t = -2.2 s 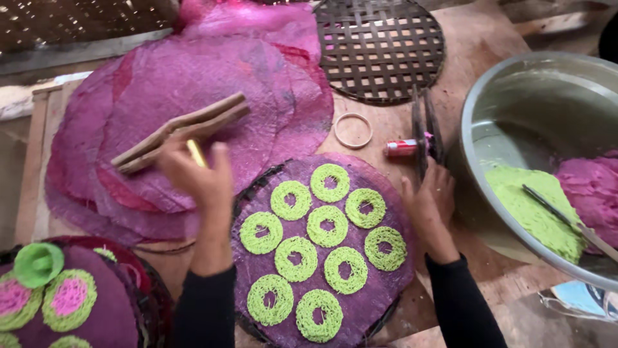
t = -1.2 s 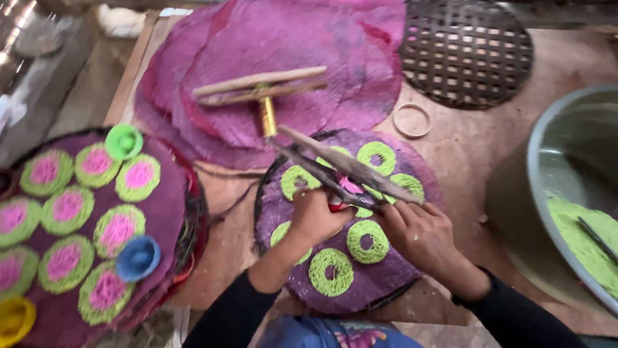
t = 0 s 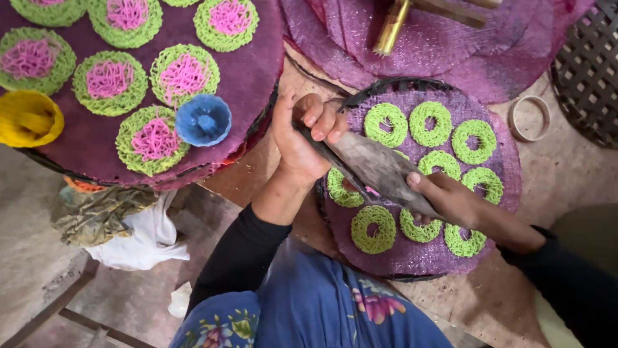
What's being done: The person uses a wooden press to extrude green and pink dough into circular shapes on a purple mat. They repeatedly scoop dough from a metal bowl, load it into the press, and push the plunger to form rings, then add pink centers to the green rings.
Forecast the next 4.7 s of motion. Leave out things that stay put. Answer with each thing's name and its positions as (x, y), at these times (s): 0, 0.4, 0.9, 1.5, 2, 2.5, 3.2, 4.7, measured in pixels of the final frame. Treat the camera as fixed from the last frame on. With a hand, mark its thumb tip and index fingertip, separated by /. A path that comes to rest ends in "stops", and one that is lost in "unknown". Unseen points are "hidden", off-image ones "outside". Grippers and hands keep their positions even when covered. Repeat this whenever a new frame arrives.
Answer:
dark wooden press base with red barrel: (359, 182) (359, 183) (396, 173) (400, 172) (412, 177) (409, 207) (415, 258) (588, 298)
wooden plunger with white piston: (379, 167) (376, 169) (425, 163) (421, 162) (436, 168) (431, 186) (550, 347) outside
wooden spatula with green dough: outside outside outside outside outside outside outside (597, 339)
left hand: (285, 89)/(303, 123) (284, 94)/(299, 128) (339, 64)/(360, 109) (353, 74)/(356, 110) (343, 61)/(412, 68) (475, 226)/(495, 179) (401, 293)/(410, 265) (596, 258)/outside
right hand: (414, 173)/(411, 208) (410, 177)/(421, 210) (462, 179)/(457, 199) (447, 176)/(455, 210) (471, 189)/(464, 214) (495, 223)/(500, 192) outside/(587, 320) outside

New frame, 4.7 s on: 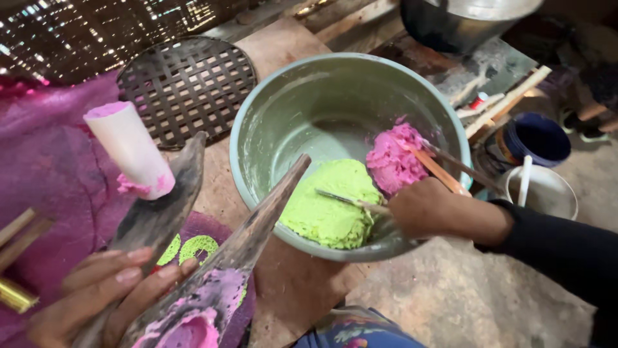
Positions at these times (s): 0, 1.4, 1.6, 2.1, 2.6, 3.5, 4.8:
dark wooden press base with red barrel: (201, 311) (187, 255) (175, 252) (226, 192) (177, 192) (178, 188) (212, 200)
wooden plunger with white piston: (154, 198) (163, 157) (147, 160) (170, 140) (117, 160) (124, 168) (145, 173)
wooden spatula with green dough: (365, 205) (320, 156) stops
dark spatula with pink dough: (462, 167) (479, 123) (490, 121) (376, 172) (301, 189) (315, 193) (303, 205)
left hand: (173, 289)/(158, 258) (183, 226)/(176, 207) (162, 215)/(155, 199) (215, 166)/(198, 164) (176, 176)/(154, 179) (195, 183)/(167, 176) (190, 176)/(170, 188)
right hand: (400, 219)/(409, 213) (462, 129)/(466, 131) (477, 132)/(482, 135) (425, 184)/(410, 166) (319, 201)/(310, 182) (367, 204)/(339, 172) (320, 220)/(309, 197)

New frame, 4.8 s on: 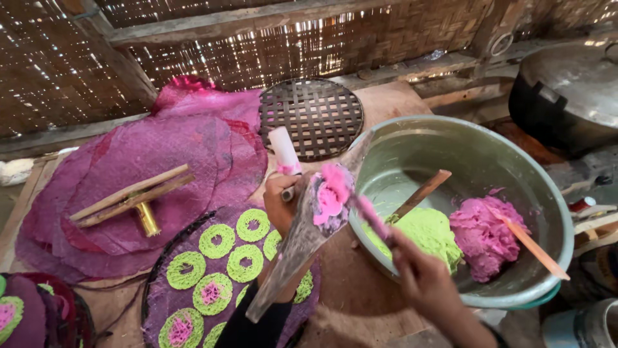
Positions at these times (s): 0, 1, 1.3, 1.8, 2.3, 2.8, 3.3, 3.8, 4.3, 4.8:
dark wooden press base with red barrel: (323, 203) (304, 186) (305, 192) (300, 197) (311, 279) (295, 305) (295, 343) outside outside (110, 344)
wooden plunger with white piston: (287, 166) (266, 152) (272, 154) (278, 156) (294, 183) (299, 209) (272, 234) outside outside outside
dark spatula with pink dough: (388, 237) (416, 228) (366, 218) (367, 228) (440, 214) (376, 194) (385, 235) (604, 217) (551, 228) hidden
left hand: (316, 179)/(297, 183) (307, 167)/(284, 165) (300, 163)/(285, 172) (305, 182)/(286, 182) (309, 258)/(312, 250) (303, 296)/(302, 292) (296, 309)/(297, 307) outside outside (152, 342)/(145, 325)
right hand: (397, 257)/(392, 233) (459, 270)/(439, 231) (381, 241)/(380, 219) (383, 251)/(383, 229) (481, 240)/(470, 209) (397, 188)/(398, 194) (441, 249)/(424, 228) (571, 207)/(585, 215) (423, 286)/(423, 279) (322, 319)/(294, 324)

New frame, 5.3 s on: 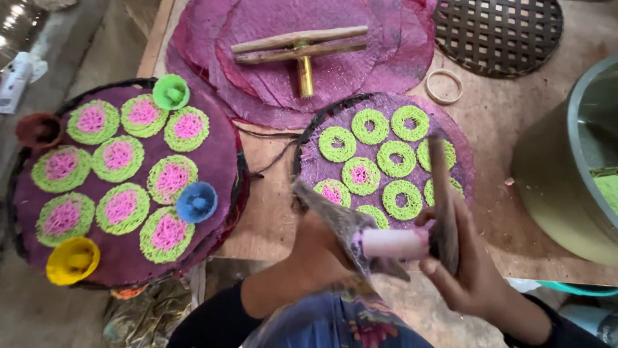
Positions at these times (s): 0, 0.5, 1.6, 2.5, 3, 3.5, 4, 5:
dark wooden press base with red barrel: (346, 232) (384, 181) (382, 182) (416, 205) (424, 178) (406, 164) (405, 145) (371, 116)
wooden plunger with white piston: (433, 240) (421, 172) (398, 166) (437, 195) (451, 169) (428, 153) (426, 132) (391, 102)
left hand: (381, 262)/(370, 232) (402, 214)/(402, 171) (317, 105)/(328, 121) (376, 115)/(385, 132) (378, 80)/(390, 99) (365, 78)/(369, 94) (354, 55)/(362, 74) (300, 36)/(320, 55)
right hand: (426, 263)/(450, 195) (464, 214)/(427, 188) (443, 182)/(439, 212) (474, 230)/(467, 248) (499, 214)/(484, 211) (459, 174)/(459, 207) (463, 158)/(462, 178) (429, 122)/(431, 140)

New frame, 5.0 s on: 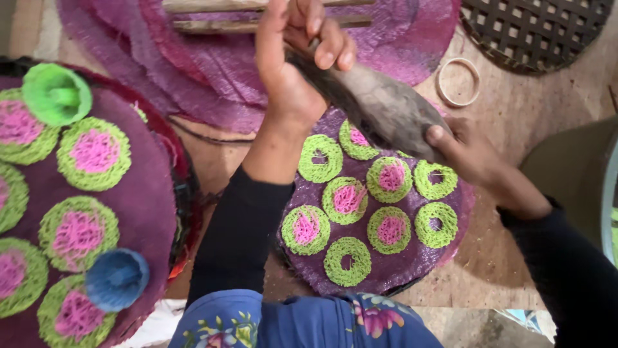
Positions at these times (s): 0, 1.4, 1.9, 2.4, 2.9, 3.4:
dark wooden press base with red barrel: (365, 124) (421, 127) (421, 130) (440, 120) (417, 246) (453, 316)
wooden plunger with white piston: (394, 108) (443, 115) (439, 118) (450, 106) (475, 265) outside
left hand: (273, 4)/(304, 38) (382, 5)/(381, 46) (383, 15)/(379, 50) (386, 39)/(420, 71) (438, 227)/(428, 219) outside/(437, 327)
right hand: (434, 131)/(428, 144) (473, 133)/(467, 162) (465, 140)/(463, 164) (499, 150)/(475, 180) outside/(588, 148) outside

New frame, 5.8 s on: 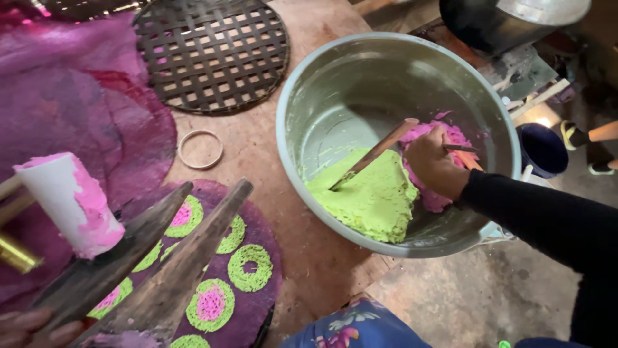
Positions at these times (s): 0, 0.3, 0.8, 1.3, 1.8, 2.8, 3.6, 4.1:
dark wooden press base with red barrel: (145, 314) (116, 345) (237, 246) (218, 253) (184, 228) (199, 231) (198, 208) outside
wooden plunger with white piston: (101, 246) (92, 264) (172, 181) (143, 198) (94, 189) (156, 184) (127, 174) (92, 248)
dark spatula with pink dough: (449, 148) (458, 128) (481, 156) (330, 242) (307, 293) (313, 212) (317, 261) (531, 149)
left hand: (70, 286)/(14, 308) (55, 300)/outside (223, 220)/(179, 220) (199, 204)/(164, 216) (167, 191)/(144, 206) (190, 210)/(162, 209) (172, 183)/(155, 186) outside/(19, 339)
right hand: (430, 156)/(432, 154) (431, 121)/(432, 115) (512, 169)/(500, 147) (346, 219)/(341, 232) (343, 254)/(315, 225) (340, 196)/(340, 180) (339, 241)/(327, 229) (473, 141)/(480, 147)

